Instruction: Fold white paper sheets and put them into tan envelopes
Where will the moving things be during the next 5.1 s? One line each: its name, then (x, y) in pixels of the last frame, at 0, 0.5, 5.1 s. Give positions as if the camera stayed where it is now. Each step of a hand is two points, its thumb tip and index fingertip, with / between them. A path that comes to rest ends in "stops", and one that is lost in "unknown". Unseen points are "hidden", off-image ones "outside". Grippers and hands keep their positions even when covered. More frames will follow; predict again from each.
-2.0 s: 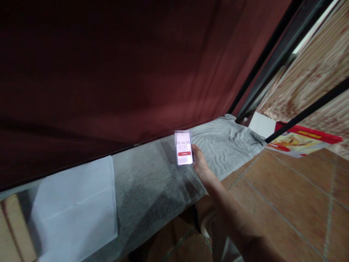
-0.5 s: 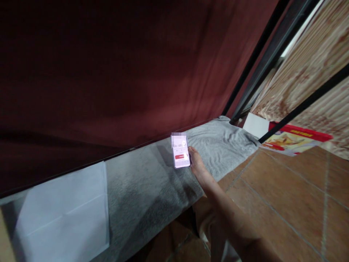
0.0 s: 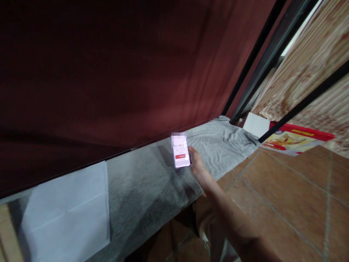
smartphone in purple case: (181, 150) (183, 149) (207, 147)
white paper sheet: (68, 212) (68, 212) (152, 173)
right hand: (186, 148)/(186, 150) (189, 147)/(189, 150) (172, 163)/(172, 160)

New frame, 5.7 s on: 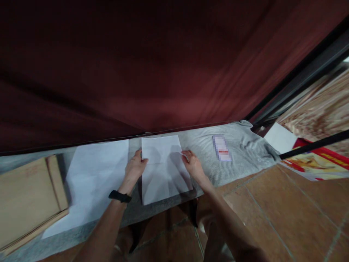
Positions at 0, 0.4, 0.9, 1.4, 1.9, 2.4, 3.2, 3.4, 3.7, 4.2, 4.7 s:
white paper sheet: (164, 167) (164, 164) (163, 165) (165, 164) (165, 165) (164, 166) (162, 175) (162, 171) (160, 167) (159, 163) (159, 162)
left hand: (145, 159)/(140, 152) (163, 159)/(163, 150) (161, 165)/(155, 153) (166, 177)/(163, 164) (166, 192)/(161, 175) (151, 199)/(161, 182) (151, 204)/(156, 193) (152, 194)/(152, 192) (151, 187)/(151, 181) (146, 173)/(144, 176) (144, 169)/(142, 175)
right hand: (183, 158)/(180, 154) (165, 165)/(163, 155) (168, 166)/(169, 155) (178, 164)/(178, 153) (178, 173)/(175, 162) (193, 184)/(181, 173) (187, 183)/(182, 182) (185, 179)/(182, 178) (182, 169)/(184, 175) (180, 162)/(181, 166) (178, 158)/(180, 160)

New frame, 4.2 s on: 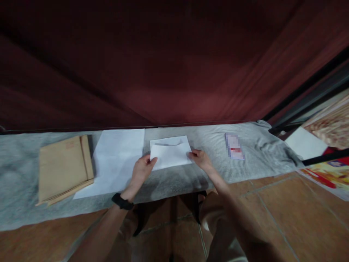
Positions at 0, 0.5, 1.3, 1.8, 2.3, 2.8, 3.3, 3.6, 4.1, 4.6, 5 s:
left hand: (158, 159)/(156, 162) (156, 155)/(154, 161) (155, 156)/(153, 159) (155, 155)/(152, 156) (155, 156)/(151, 155) (155, 155)/(151, 155) (154, 157)/(150, 154) (171, 156)/(169, 146) (170, 157)/(164, 147) (164, 157)/(157, 147) (162, 158)/(159, 147)
right hand: (190, 154)/(190, 158) (188, 150)/(190, 153) (188, 148)/(191, 150) (188, 147)/(191, 148) (188, 145)/(189, 144) (168, 157)/(167, 149) (168, 158)/(168, 148) (171, 158)/(168, 149) (177, 152)/(176, 144) (182, 146)/(183, 138) (163, 152)/(162, 145)

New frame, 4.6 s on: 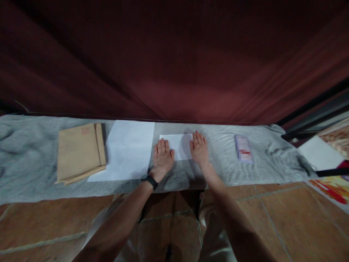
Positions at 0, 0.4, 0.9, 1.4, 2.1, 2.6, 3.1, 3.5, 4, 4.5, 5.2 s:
left hand: (172, 151)/(166, 141) (170, 152)/(168, 142) (179, 149)/(178, 138) (177, 147)/(171, 138) (175, 149)/(172, 140) (173, 149)/(172, 141) (185, 147)/(180, 138) (177, 146)/(171, 137) (173, 146)/(169, 137) (171, 147)/(165, 138) (170, 144)/(164, 132)
right hand: (191, 142)/(193, 135) (171, 147)/(170, 140) (181, 143)/(182, 136) (184, 143)/(185, 136) (192, 142)/(193, 134) (179, 150)/(178, 142) (184, 149)/(182, 140) (192, 147)/(193, 139) (179, 152)/(177, 142) (185, 151)/(185, 142) (177, 163)/(176, 148)

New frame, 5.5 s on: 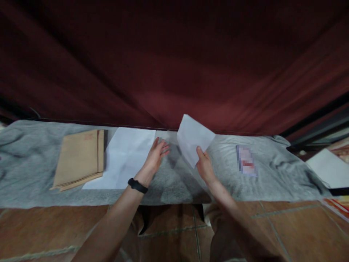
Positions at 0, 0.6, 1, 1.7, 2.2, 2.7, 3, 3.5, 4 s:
white paper sheet: (194, 139) (183, 160) stops
left hand: (164, 141)/(161, 138) (170, 157)/(168, 142) (169, 151)/(165, 138) (183, 160)/(179, 150) (179, 160)/(173, 149) (178, 159)/(174, 148) (183, 162)/(183, 150) (178, 160)/(176, 149) (174, 159)/(171, 148)
right hand: (198, 149)/(191, 144) (209, 152)/(209, 147) (185, 159)/(183, 151) (186, 161)/(185, 152) (192, 159)/(192, 150) (195, 154)/(196, 146) (183, 156)/(181, 148) (183, 158)/(183, 149) (190, 156)/(192, 148)

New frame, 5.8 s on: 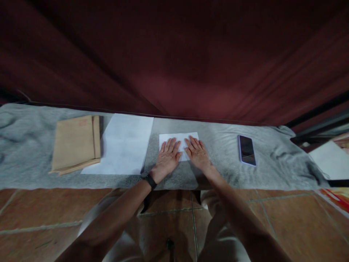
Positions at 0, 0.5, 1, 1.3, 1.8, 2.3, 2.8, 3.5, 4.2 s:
left hand: (180, 153)/(179, 143) (178, 153)/(177, 142) (178, 153)/(177, 142) (178, 152)/(175, 141) (174, 150)/(171, 139) (174, 153)/(181, 143) (174, 154)/(178, 145) (180, 152)/(180, 142) (178, 151)/(174, 140)
right hand: (186, 149)/(186, 140) (193, 146)/(194, 138) (184, 150)/(184, 140) (188, 148)/(188, 139) (195, 145)/(197, 137) (183, 151)/(182, 142) (190, 148)/(189, 138) (183, 151)/(181, 143) (193, 146)/(195, 137)

